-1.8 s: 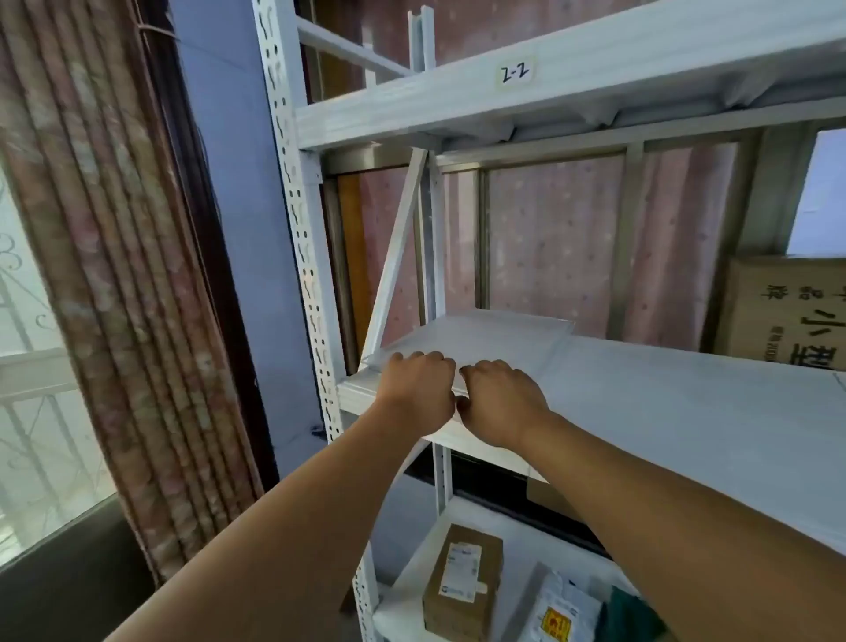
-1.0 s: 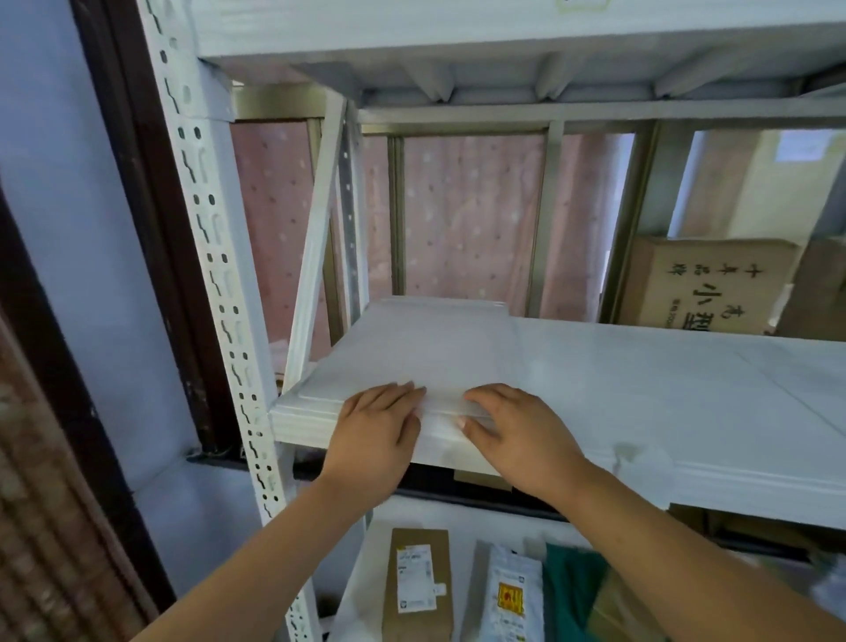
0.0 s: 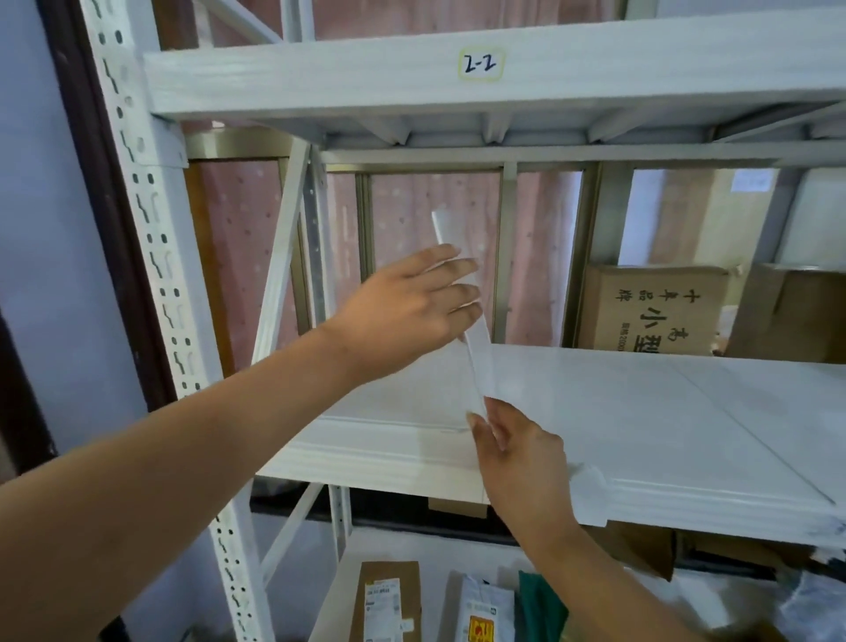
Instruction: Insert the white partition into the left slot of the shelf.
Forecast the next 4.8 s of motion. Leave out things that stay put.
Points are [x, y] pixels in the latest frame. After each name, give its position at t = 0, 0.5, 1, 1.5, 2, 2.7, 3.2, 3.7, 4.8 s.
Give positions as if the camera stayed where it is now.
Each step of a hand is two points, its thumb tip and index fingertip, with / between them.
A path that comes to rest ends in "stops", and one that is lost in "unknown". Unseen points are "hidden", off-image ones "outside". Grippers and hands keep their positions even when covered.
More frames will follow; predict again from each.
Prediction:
translucent white partition: [465, 324] [527, 296] [653, 305] outside outside outside outside outside outside
left hand: [440, 302]/[469, 297] [534, 271]/[543, 288] [670, 275]/[679, 298] outside outside outside outside outside outside
right hand: [474, 415]/[478, 400] [514, 399]/[528, 351] [619, 418]/[649, 365] outside outside outside outside outside outside

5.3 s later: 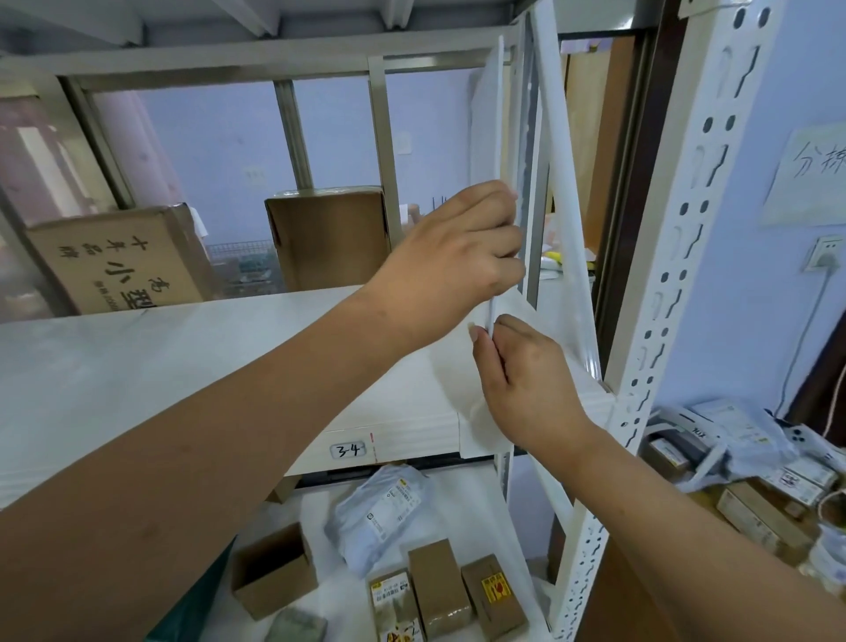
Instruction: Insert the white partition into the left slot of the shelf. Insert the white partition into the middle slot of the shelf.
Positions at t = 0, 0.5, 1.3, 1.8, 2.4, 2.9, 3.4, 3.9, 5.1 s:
translucent white partition: [488, 212] [511, 227] [476, 207] [463, 223] [470, 227] [465, 237] [404, 224] [326, 234] hidden
left hand: [462, 232]/[475, 264] [493, 281]/[491, 312] [472, 285]/[484, 304] [475, 302]/[472, 336] [474, 333]/[475, 364] [485, 356]/[484, 380] [422, 362]/[433, 387] [351, 371]/[362, 393] outside
right hand: [481, 327]/[502, 366] [489, 336]/[512, 373] [475, 329]/[504, 369] [477, 356]/[505, 389] [481, 412]/[499, 392] [481, 412]/[502, 404] [426, 417]/[451, 414] [351, 422]/[381, 422] outside

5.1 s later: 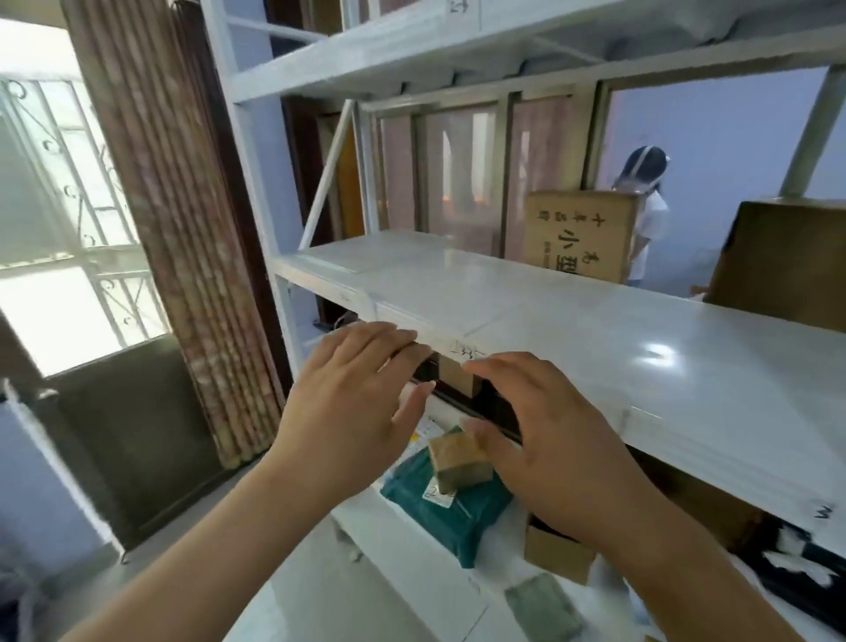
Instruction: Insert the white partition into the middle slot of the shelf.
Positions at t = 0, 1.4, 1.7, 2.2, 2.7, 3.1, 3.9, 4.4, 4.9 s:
translucent white partition: [370, 252] [370, 252] [370, 252] [357, 253] [347, 246] [387, 219] [416, 201] [457, 216] [549, 234]
left hand: [423, 384]/[420, 353] [304, 260]/[307, 252] [323, 260]/[328, 249] [317, 261]/[329, 268] [280, 242]/[304, 249] [330, 201]/[337, 204] [346, 178]/[353, 187] [378, 185]/[383, 195] [462, 207]/[467, 222]
right hand: [470, 416]/[465, 364] [305, 273]/[316, 247] [324, 267]/[337, 253] [316, 261]/[348, 259] [311, 266]/[330, 262] [334, 251]/[346, 221] [351, 248]/[359, 214] [375, 270]/[384, 233] [451, 317]/[488, 274]

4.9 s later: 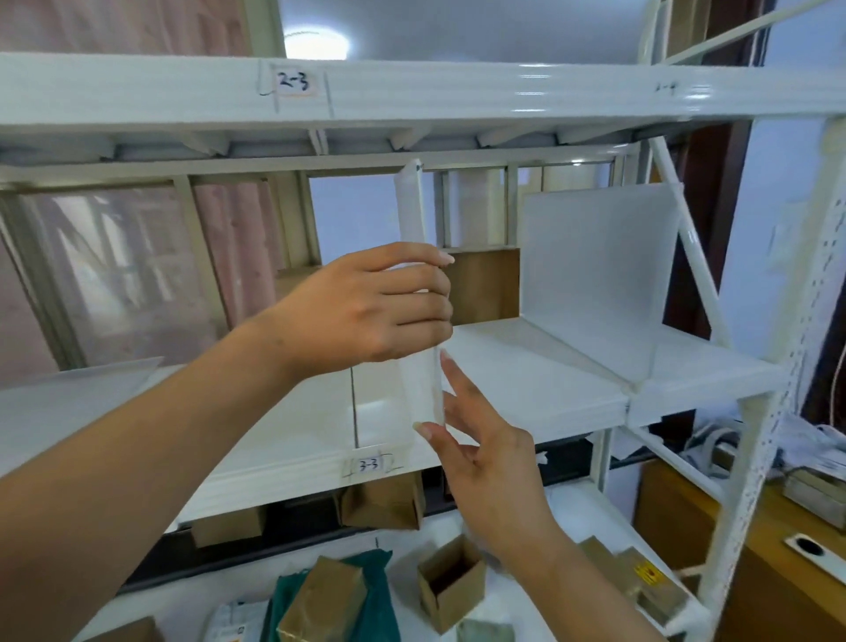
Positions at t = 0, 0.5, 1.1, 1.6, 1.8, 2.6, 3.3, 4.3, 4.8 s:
translucent white partition: [420, 304] [484, 303] [484, 288] [494, 281] [497, 276] [482, 281] [488, 280] [404, 291] [364, 286]
left hand: [439, 297]/[439, 311] [503, 284]/[502, 298] [506, 264]/[507, 275] [514, 281]/[516, 288] [518, 293]/[517, 298] [512, 305]/[503, 323] [504, 356]/[503, 382] [414, 380]/[420, 405] [378, 386]/[385, 411]
right hand: [425, 424]/[452, 357] [482, 390]/[491, 352] [495, 360]/[491, 335] [499, 350]/[513, 361] [501, 347]/[532, 380] [498, 366]/[530, 397] [507, 423]/[522, 407] [421, 433]/[437, 424] [381, 442]/[399, 437]

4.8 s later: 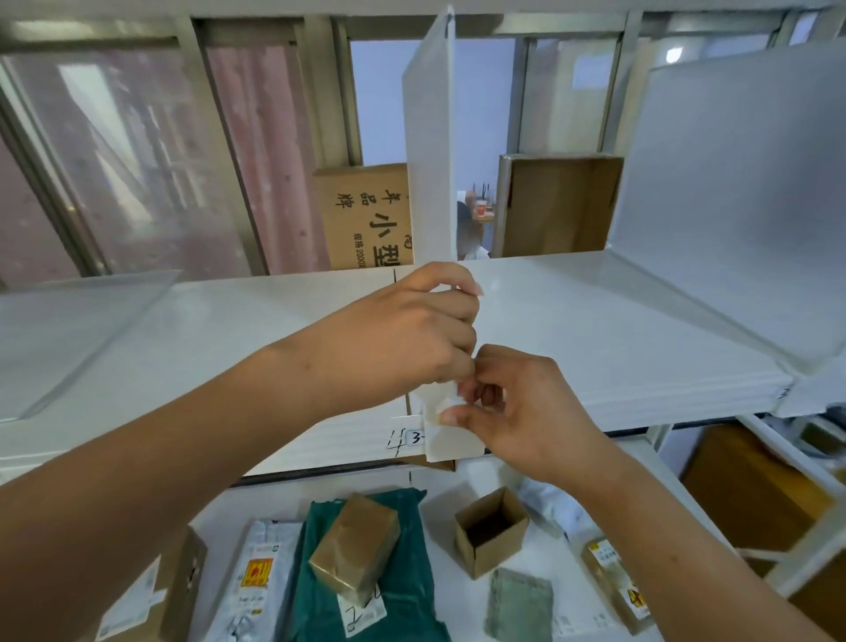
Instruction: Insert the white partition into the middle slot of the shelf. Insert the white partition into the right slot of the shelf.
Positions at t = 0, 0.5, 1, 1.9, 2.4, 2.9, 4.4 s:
translucent white partition: [432, 185] [438, 192] [434, 225] stops
translucent white partition: [66, 338] [66, 338] [66, 338] [66, 338] [66, 338] outside [125, 238]
left hand: [444, 340]/[449, 374] [430, 367]/[458, 384] [289, 405]/[314, 380] outside outside outside outside
right hand: [440, 413]/[466, 409] [441, 414]/[470, 395] [345, 434]/[330, 382] outside outside outside [7, 370]/outside

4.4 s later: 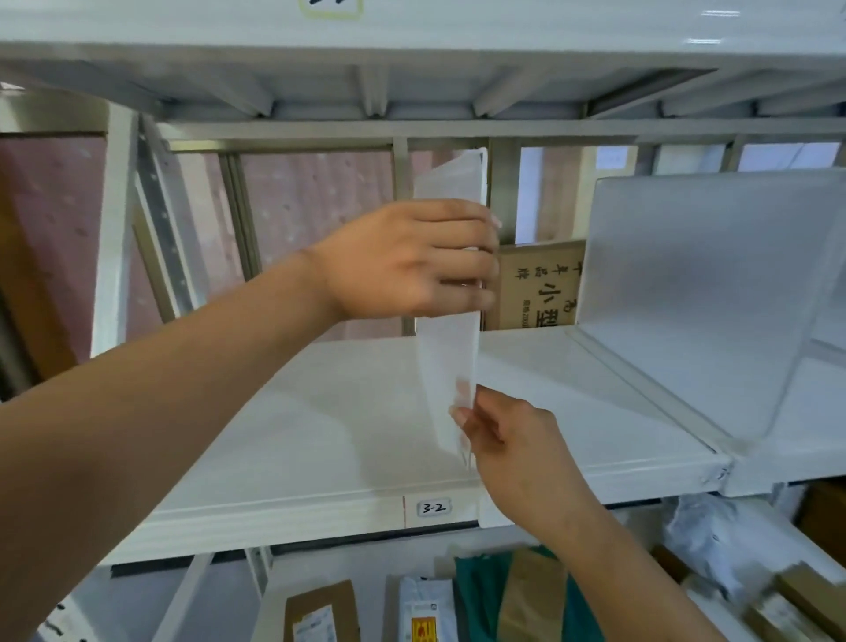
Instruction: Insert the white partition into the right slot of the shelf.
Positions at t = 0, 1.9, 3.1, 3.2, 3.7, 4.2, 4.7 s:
translucent white partition: [449, 304] [486, 312] [474, 290] [474, 293] [381, 313] [391, 285] [405, 283]
left hand: [488, 262]/[480, 280] [542, 298]/[543, 305] [506, 408]/[502, 421] [499, 408]/[495, 422] [386, 423]/[384, 433] [387, 425]/[394, 440] [404, 428]/[416, 438]
right hand: [460, 409]/[453, 436] [507, 395]/[515, 435] [504, 481]/[516, 473] [492, 481]/[507, 472] [373, 492]/[397, 483] [359, 481]/[399, 458] [382, 476]/[408, 466]

